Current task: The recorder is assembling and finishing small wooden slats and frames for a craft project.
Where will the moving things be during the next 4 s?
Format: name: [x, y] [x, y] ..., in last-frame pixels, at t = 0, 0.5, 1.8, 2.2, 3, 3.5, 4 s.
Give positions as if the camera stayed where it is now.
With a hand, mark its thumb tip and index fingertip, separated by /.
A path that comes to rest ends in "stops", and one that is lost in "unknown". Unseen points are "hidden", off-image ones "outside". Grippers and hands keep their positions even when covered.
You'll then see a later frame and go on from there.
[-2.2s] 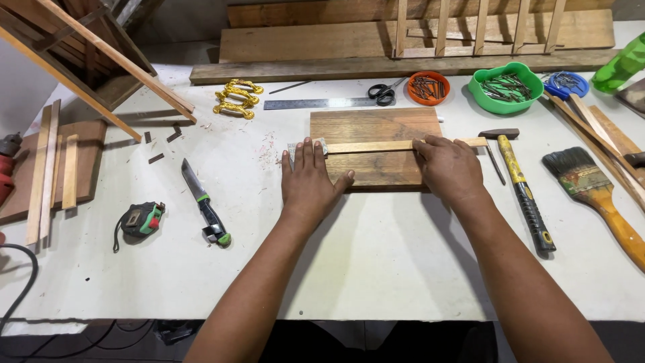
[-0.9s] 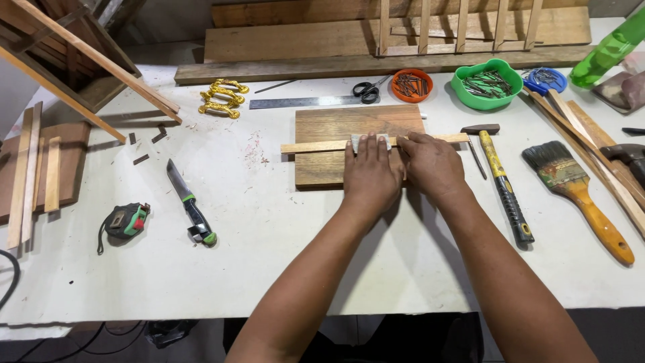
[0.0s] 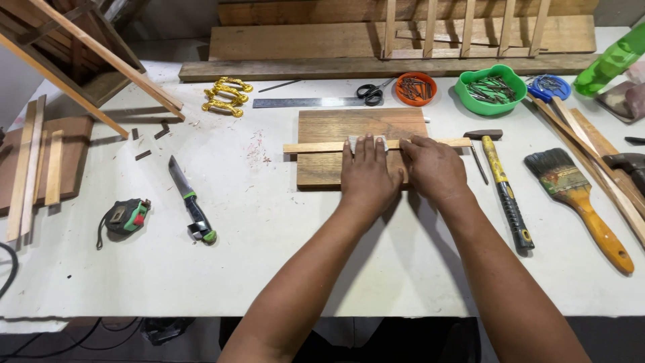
long thin wooden slat: [377, 145] [375, 145] [377, 147] [373, 149] [375, 147] [362, 142] [363, 142]
folded piece of sandpaper: [367, 143] [312, 147] [322, 149] [379, 148] [336, 170] [336, 170] [339, 177]
left hand: [399, 169]/[376, 140] [343, 170]/[324, 140] [348, 171]/[328, 142] [400, 171]/[388, 141] [341, 134]/[338, 133] [332, 151]/[330, 148] [334, 159]/[331, 152]
right hand: [409, 154]/[403, 142] [409, 154]/[407, 143] [411, 155]/[409, 145] [407, 157]/[404, 149] [384, 148]/[389, 141] [373, 148]/[374, 142] [352, 168]/[353, 157]

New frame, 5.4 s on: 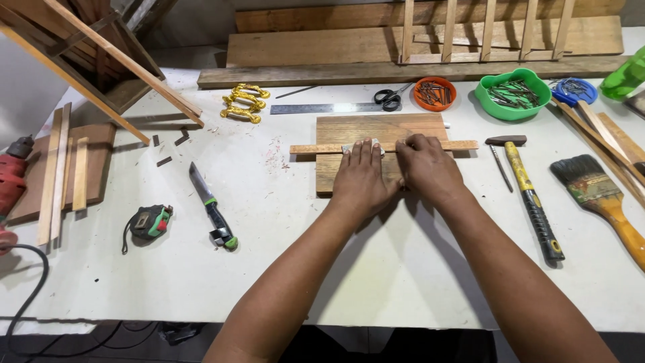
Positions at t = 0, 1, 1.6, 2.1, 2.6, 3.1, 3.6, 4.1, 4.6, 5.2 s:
folded piece of sandpaper: [363, 147] [382, 148] [319, 147] [367, 148] [307, 151] [382, 148] [291, 151] [384, 148] [306, 150] [389, 146]
left hand: [397, 175]/[376, 143] [411, 171]/[395, 142] [351, 163]/[325, 142] [393, 169]/[379, 143] [344, 167]/[319, 143] [408, 173]/[395, 141] [321, 167]/[297, 143] [411, 175]/[397, 143] [338, 169]/[320, 144] [410, 168]/[400, 141]
right hand: [403, 161]/[399, 145] [416, 156]/[411, 144] [414, 155]/[410, 145] [413, 157]/[406, 147] [411, 157]/[407, 148] [412, 157]/[407, 146] [409, 155]/[406, 147] [410, 157]/[404, 143] [413, 154]/[408, 147] [420, 158]/[408, 133]

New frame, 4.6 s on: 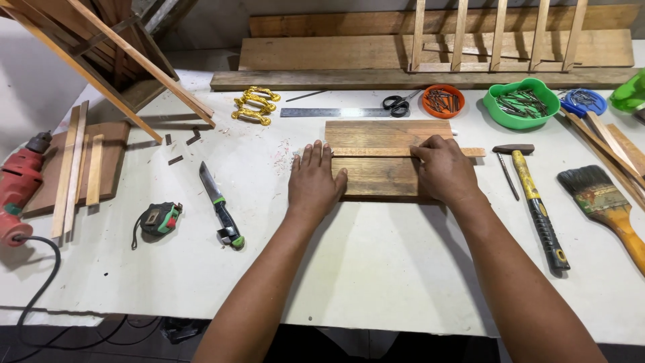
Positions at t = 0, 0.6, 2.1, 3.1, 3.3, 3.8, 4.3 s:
long thin wooden slat: [391, 152] [385, 151] [349, 162] [341, 161] stops
folded piece of sandpaper: [312, 151] [394, 150] [351, 162] [370, 146] [356, 150] [412, 133] [360, 150]
left hand: [344, 171]/[326, 146] [415, 171]/[405, 144] [346, 165]/[344, 154] [359, 182]/[344, 163] [343, 183]/[339, 162] stops
right hand: [418, 158]/[413, 150] [424, 161]/[413, 137] [359, 170]/[356, 156] [365, 164]/[363, 147] [356, 173]/[350, 150] [410, 152]/[408, 132] [360, 171]/[357, 154]

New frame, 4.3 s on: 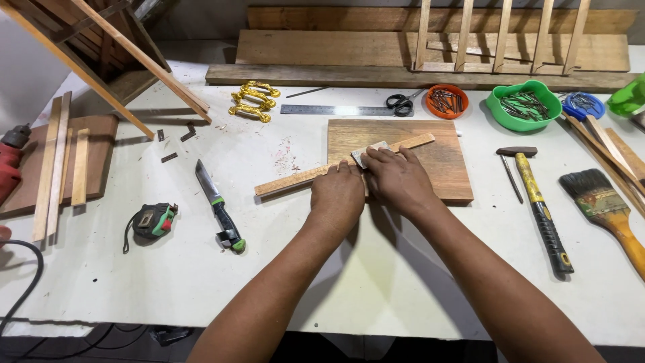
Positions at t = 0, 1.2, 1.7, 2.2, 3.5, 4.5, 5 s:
folded piece of sandpaper: [369, 152] [424, 138] [366, 153] [436, 134] [361, 152] [400, 185] [288, 201]
left hand: [349, 187]/[348, 164] [346, 187]/[345, 165] [351, 189]/[347, 163] [346, 190]/[347, 164] [348, 189]/[345, 162] [387, 197]/[383, 191] [289, 205]/[285, 185]
right hand: [369, 174]/[365, 156] [421, 152]/[416, 139] [365, 173]/[359, 157] [433, 151]/[430, 134] [362, 171]/[356, 153] [396, 205]/[397, 193] [308, 203]/[299, 189]

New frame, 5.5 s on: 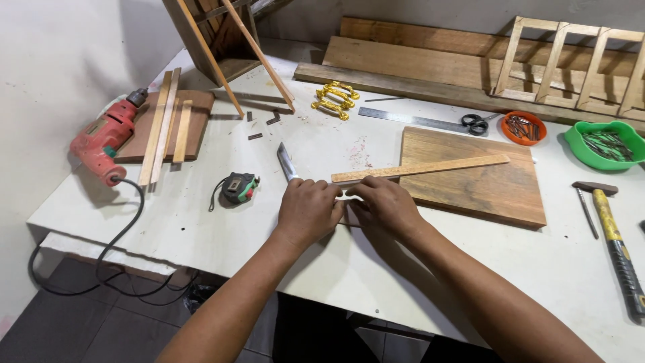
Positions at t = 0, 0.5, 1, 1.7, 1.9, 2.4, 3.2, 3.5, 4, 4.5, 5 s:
long thin wooden slat: [421, 168] [417, 171] [468, 171] [456, 176] [452, 175] [449, 173] [411, 170] stops
left hand: [340, 203]/[335, 198] [394, 176]/[397, 168] [443, 170]/[448, 163] [438, 168]/[438, 161] [435, 164]/[435, 160] [446, 169]/[445, 157] [573, 232]/[580, 216] [621, 250]/[632, 233] outside outside outside
right hand: [355, 205]/[353, 194] [435, 173]/[434, 162] [495, 176]/[493, 166] [490, 171]/[492, 168] [489, 173]/[492, 167] [494, 178]/[497, 168] [585, 227]/[593, 211] [636, 252]/outside outside outside outside

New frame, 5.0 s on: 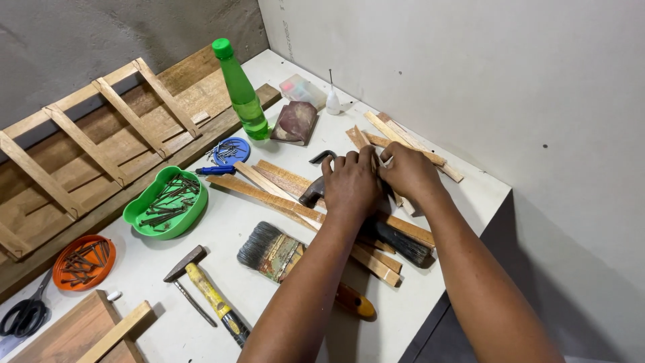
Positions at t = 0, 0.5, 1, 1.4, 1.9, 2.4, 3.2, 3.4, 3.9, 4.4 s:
short tan wooden slat: [406, 149] [389, 152] [382, 151] [382, 149] [385, 165] [385, 175] stops
short brown wooden slat: [381, 163] [382, 171] [382, 171] [382, 171] [382, 171] [382, 171] [374, 152] stops
left hand: [374, 169]/[370, 151] [373, 169]/[367, 154] [383, 170]/[368, 145] [380, 171]/[369, 140] [376, 172]/[374, 154] [374, 172]/[366, 147] [383, 169]/[365, 162] [378, 166]/[363, 162] [393, 163]/[368, 168] [391, 171]/[368, 167]
right hand: [386, 173]/[386, 158] [394, 162]/[396, 145] [384, 150]/[386, 139] [389, 149]/[385, 144] [387, 177]/[393, 155] [391, 161]/[392, 149] [384, 156]/[383, 154] [382, 153]/[383, 153] [390, 151]/[388, 146] [387, 156]/[388, 142]

